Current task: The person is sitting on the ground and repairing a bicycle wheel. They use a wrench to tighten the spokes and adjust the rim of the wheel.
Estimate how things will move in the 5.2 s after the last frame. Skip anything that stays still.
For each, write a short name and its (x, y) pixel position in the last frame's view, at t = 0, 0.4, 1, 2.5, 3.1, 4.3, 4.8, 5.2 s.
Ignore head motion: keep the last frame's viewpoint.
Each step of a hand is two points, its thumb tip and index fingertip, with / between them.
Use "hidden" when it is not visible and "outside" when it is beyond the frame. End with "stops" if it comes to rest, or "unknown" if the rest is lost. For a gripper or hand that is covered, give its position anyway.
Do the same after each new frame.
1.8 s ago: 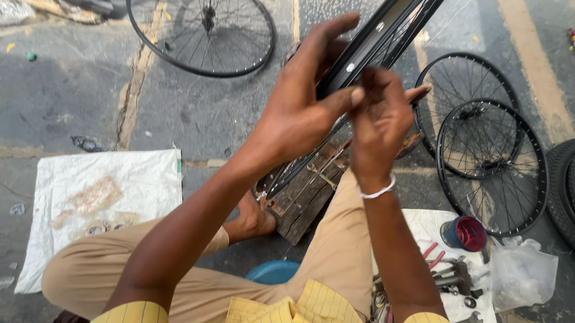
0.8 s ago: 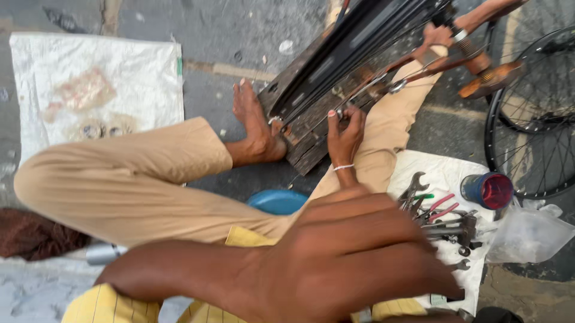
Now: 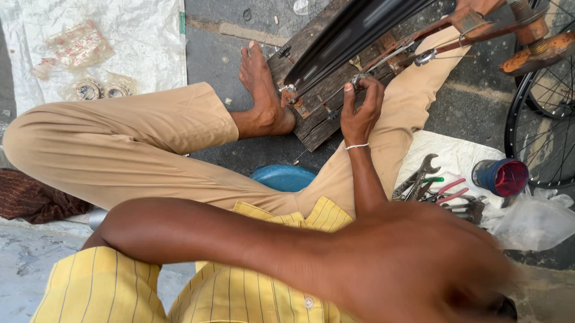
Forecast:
black spoked bicycle wheel: (350, 40) (350, 40) (350, 40) (349, 34) (385, 40) (375, 42) (481, 35) outside
small round metal spoke key: (358, 83) (338, 86) (334, 85) (331, 87) (333, 85) (332, 87) (338, 93) hidden
left hand: outside/(404, 288) (309, 130)/(297, 133) (309, 137)/(300, 137) (309, 121)/(297, 114) (306, 104)/(300, 89) (312, 106)/(297, 87) (316, 111)/(307, 81) (373, 122)/(368, 48)
right hand: (346, 86)/(356, 87) (331, 92)/(339, 87) (328, 90)/(334, 85) (325, 93)/(330, 88) (327, 92)/(331, 87) (327, 93)/(332, 87) (331, 98)/(339, 91) (392, 102)/(423, 62)

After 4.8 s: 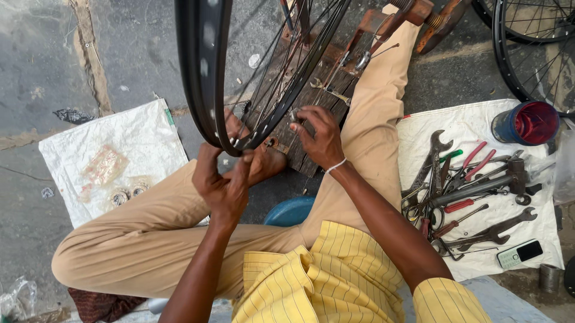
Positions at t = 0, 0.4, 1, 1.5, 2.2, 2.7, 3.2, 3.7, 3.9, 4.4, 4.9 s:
black spoked bicycle wheel: (256, 63) outside outside outside outside (329, 33) (322, 41) (319, 44) (319, 46) stops
small round metal spoke key: (296, 116) hidden hidden hidden (336, 135) (324, 132) (324, 133) (307, 136) (293, 131) (280, 137) (266, 161)
left hand: (251, 146)/(233, 126) (247, 151)/(201, 104) (249, 137)/(207, 79) unknown
right hand: (291, 123)/(297, 113) (247, 132)/(221, 103) (218, 117)/(255, 61) outside (335, 138)/(338, 139) (325, 134)/(327, 134) (324, 135)/(326, 136) (304, 142)/(309, 138) (292, 140)/(296, 132) (276, 146)/(281, 135) (257, 153)/(267, 155)

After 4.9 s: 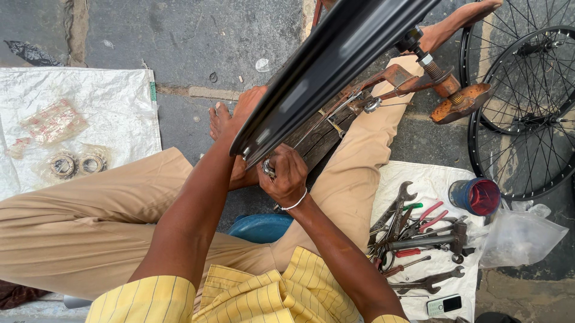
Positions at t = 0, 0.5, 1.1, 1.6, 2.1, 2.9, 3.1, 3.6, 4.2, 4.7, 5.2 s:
black spoked bicycle wheel: (328, 67) (328, 63) (319, 67) (315, 65) (315, 61) (532, 82) outside (569, 98) (461, 153) (279, 104) (222, 118)
small round metal spoke key: (269, 168) (261, 189) (255, 196) (265, 164) (267, 175) (314, 170) (335, 168) (426, 158) (566, 68) (313, 135) (300, 128)
left hand: (278, 101)/(266, 103) (237, 96)/(227, 95) (225, 94)/(215, 100) (217, 95)/(210, 102) (238, 99)/(216, 96) (347, 168)/(340, 146) (392, 163)/(380, 144) (395, 144)/(380, 116) (534, 75)/(486, 51) (195, 113)/(213, 122) (265, 156)/(264, 157)
right hand: (260, 156)/(273, 163) (248, 171)/(268, 182) (239, 167)/(263, 189) (257, 153)/(269, 154) (254, 167)/(270, 166) (364, 201)/(379, 157) (394, 177)/(435, 138) (413, 143)/(460, 148) (534, 106)/(526, 92) (309, 145)/(316, 138) (294, 136)/(301, 131)

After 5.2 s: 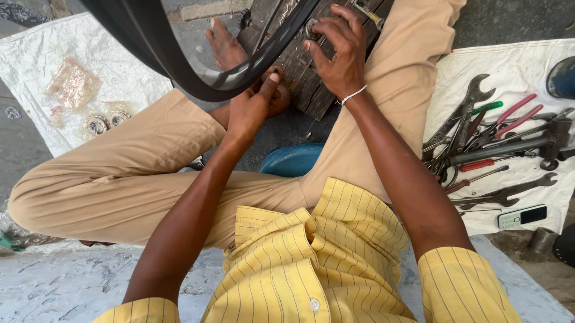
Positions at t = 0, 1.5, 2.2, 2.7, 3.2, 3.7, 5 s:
black spoked bicycle wheel: (211, 40) (192, 49) (238, 43) (198, 37) (206, 30) outside outside
small round metal spoke key: (313, 29) (312, 33) (316, 33) (314, 32) (312, 44) hidden (416, 32)
left hand: (273, 77)/(276, 80) (272, 76)/(259, 57) (202, 42)/(179, 38) (268, 81)/(256, 63) (215, 116)/(193, 81) (248, 127)/(141, 13) (151, 119)/(166, 54)
right hand: (307, 43)/(314, 34) (306, 46)/(312, 38) (309, 47)/(315, 38) (308, 46)/(314, 37) (307, 54)/(313, 45) (256, 102)/(191, 18) (396, 52)/(410, 37)

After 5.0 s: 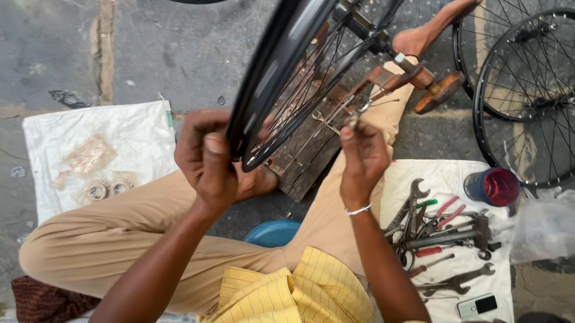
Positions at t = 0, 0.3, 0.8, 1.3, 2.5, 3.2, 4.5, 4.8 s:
black spoked bicycle wheel: (310, 67) (248, 99) (255, 119) (252, 123) (255, 92) (264, 95) (280, 77) (279, 80)
small round metal spoke key: (352, 123) (326, 167) hidden hidden hidden hidden hidden hidden
pale green keypad mobile phone: (477, 306) (477, 306) (477, 306) (485, 301) (475, 293) (404, 231) (427, 264) (427, 264)
left hand: (226, 131)/(235, 108) (201, 151)/(207, 150) (218, 151)/(222, 154) (225, 157)/(226, 158) (216, 162)/(220, 166) (215, 156)/(220, 160) (213, 158)/(220, 160) (210, 158)/(215, 164)
right hand: (343, 131)/(350, 126) (322, 174)/(325, 171) (463, 266)/(472, 276) (451, 283)/(457, 292) (459, 286)/(475, 302) (385, 233)/(401, 243) (472, 9)/(492, 1) (280, 181)/(282, 170)

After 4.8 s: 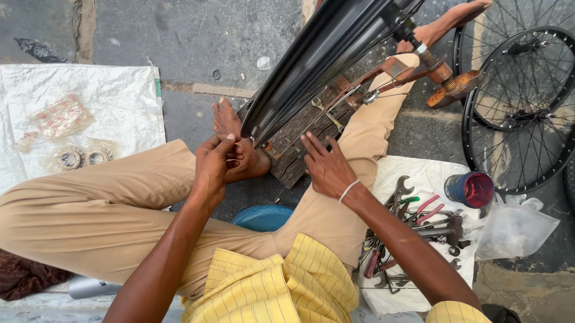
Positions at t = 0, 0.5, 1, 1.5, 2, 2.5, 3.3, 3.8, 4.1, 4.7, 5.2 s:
black spoked bicycle wheel: (319, 63) (321, 69) (267, 85) (248, 86) (236, 86) (251, 78) (326, 87) (247, 75) (244, 78) (315, 76) outside
left hand: (231, 139)/(236, 145) (245, 138)/(249, 144) (253, 143)/(260, 147) (255, 143)/(260, 147) (258, 143)/(261, 150) (277, 143)/(268, 124) (280, 75)/(263, 55) (275, 144)/(271, 126) (277, 142)/(269, 124) (289, 162)/(259, 119) (359, 137)/(338, 73)
right hand: (302, 171)/(306, 160) (299, 132)/(306, 126) (297, 128)/(302, 122) (297, 127)/(301, 122) (295, 127)/(299, 122) (296, 127)/(300, 122) (296, 126)/(300, 121) (297, 127)/(301, 122) (296, 127)/(301, 121) (309, 141)/(319, 128) (349, 116)/(377, 66)

